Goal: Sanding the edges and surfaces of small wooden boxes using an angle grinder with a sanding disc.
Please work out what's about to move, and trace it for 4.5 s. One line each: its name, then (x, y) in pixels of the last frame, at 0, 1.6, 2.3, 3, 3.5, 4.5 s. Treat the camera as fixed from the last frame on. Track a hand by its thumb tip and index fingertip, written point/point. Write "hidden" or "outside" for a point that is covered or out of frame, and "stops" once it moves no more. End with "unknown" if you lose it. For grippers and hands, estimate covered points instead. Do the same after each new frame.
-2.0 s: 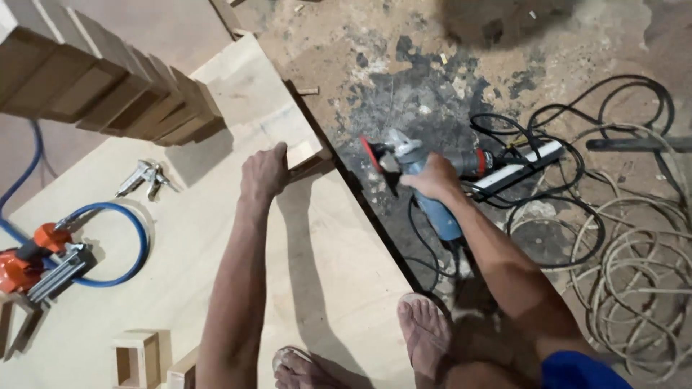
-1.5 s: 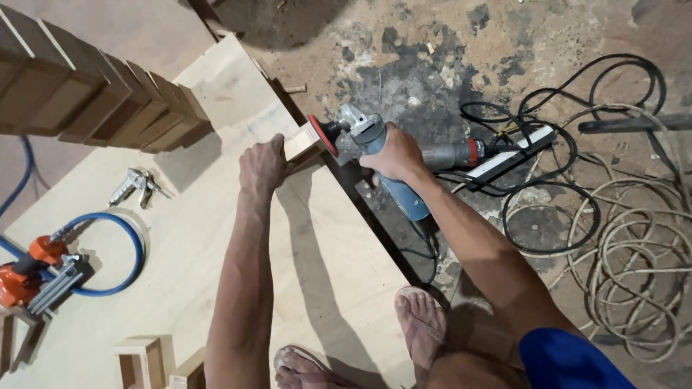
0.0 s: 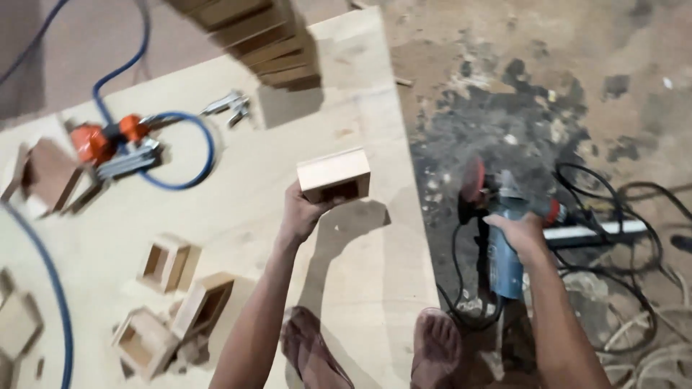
blue angle grinder with red sanding disc: (508, 225) (542, 243) (527, 240) (520, 220) (498, 191) (488, 188)
small wooden box: (334, 178) (184, 264) stops
small wooden box: hidden hidden (357, 173) (385, 167) (394, 146) (392, 146)
left hand: (344, 198)/(330, 177) (238, 10)/outside (352, 168)/(350, 131) (379, 180)/(376, 150) (394, 164)/(387, 141) (388, 161)/(386, 139)
right hand: (487, 215)/(511, 219) (520, 241)/(532, 241) (502, 236)/(524, 231) (494, 213)/(522, 200) (471, 186)/(500, 170) (467, 187)/(494, 171)

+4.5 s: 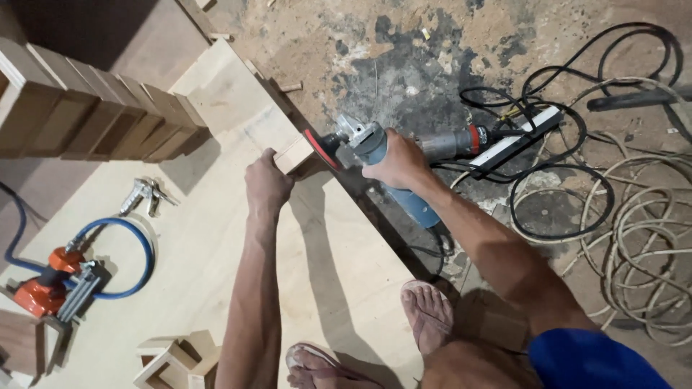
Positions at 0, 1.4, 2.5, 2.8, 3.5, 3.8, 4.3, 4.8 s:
blue angle grinder with red sanding disc: (381, 159) (378, 148) (381, 146) (396, 158) (378, 143) (377, 144) (406, 136) (420, 160)
small wooden box: (296, 158) (297, 145) (297, 144) (300, 143) (298, 144) (297, 144) (288, 153) (293, 166)
left hand: (292, 177)/(279, 159) (291, 160)/(279, 151) (291, 161)/(278, 154) (295, 159)/(279, 153) (289, 156)/(279, 151) (285, 158)/(278, 153) (293, 182)/(266, 166) (287, 193)/(264, 169)
right hand: (358, 169)/(380, 140) (362, 156)/(382, 128) (363, 156)/(383, 135) (378, 168)/(398, 152) (360, 154)/(380, 132) (357, 155)/(378, 134) (374, 153)/(400, 134) (394, 174)/(419, 152)

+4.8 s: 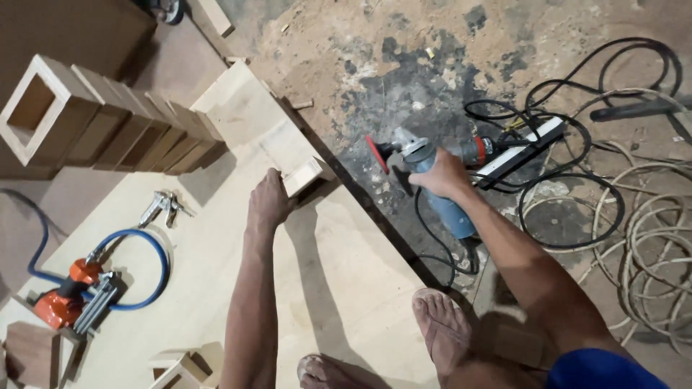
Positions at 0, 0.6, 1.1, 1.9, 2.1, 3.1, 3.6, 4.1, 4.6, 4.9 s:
blue angle grinder with red sanding disc: (428, 170) (390, 154) (386, 155) (385, 156) (389, 156) (409, 164) (433, 167) (392, 158) (381, 153) (378, 147)
small wooden box: (306, 178) (310, 160) (310, 163) (310, 166) (310, 164) (306, 163) (294, 182) (304, 157) stops
left hand: (300, 204)/(278, 181) (305, 186)/(288, 173) (306, 185)/(288, 175) (305, 185)/(287, 178) (305, 186)/(287, 176) (303, 182)/(285, 173) (291, 202)/(275, 179) (300, 175)/(287, 161) (302, 170)/(285, 161) (305, 171)/(287, 160)
right hand: (404, 182)/(427, 162) (368, 165)/(391, 139) (369, 165)/(391, 136) (368, 164)/(388, 142) (374, 165)/(393, 144) (385, 174)/(406, 156) (408, 179)/(435, 159) (370, 166)/(391, 143) (362, 163)/(385, 134) (357, 158)/(380, 133)

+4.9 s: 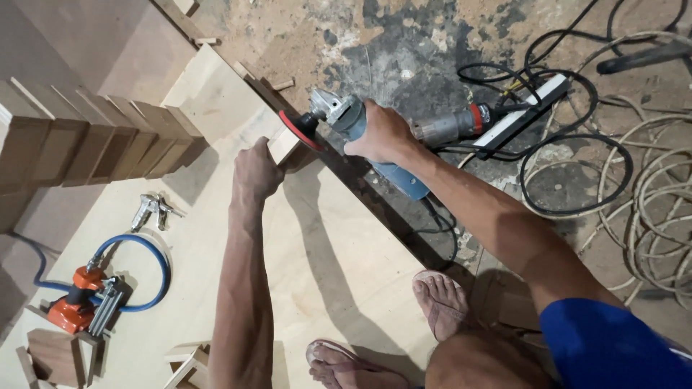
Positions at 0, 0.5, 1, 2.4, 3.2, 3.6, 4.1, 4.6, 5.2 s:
blue angle grinder with red sanding disc: (361, 132) (365, 134) (362, 132) (409, 125) (377, 137) (366, 136) (369, 133) (368, 130) (385, 145)
small wooden box: (288, 149) (284, 149) (285, 148) (272, 185) (289, 154) stops
left hand: (288, 163)/(267, 153) (285, 164)/(266, 152) (288, 163)/(266, 154) (277, 210)/(241, 182) (282, 181)/(267, 169) (285, 178)/(268, 170) (284, 174)/(267, 167) (285, 174)/(267, 168) (278, 174)/(265, 164)
right hand: (339, 147)/(362, 115) (344, 150)/(366, 123) (344, 146)/(364, 121) (385, 146)/(409, 118) (354, 152)/(375, 124) (345, 149)/(367, 119) (348, 146)/(371, 117) (347, 145)/(369, 117) (371, 157)/(383, 138)

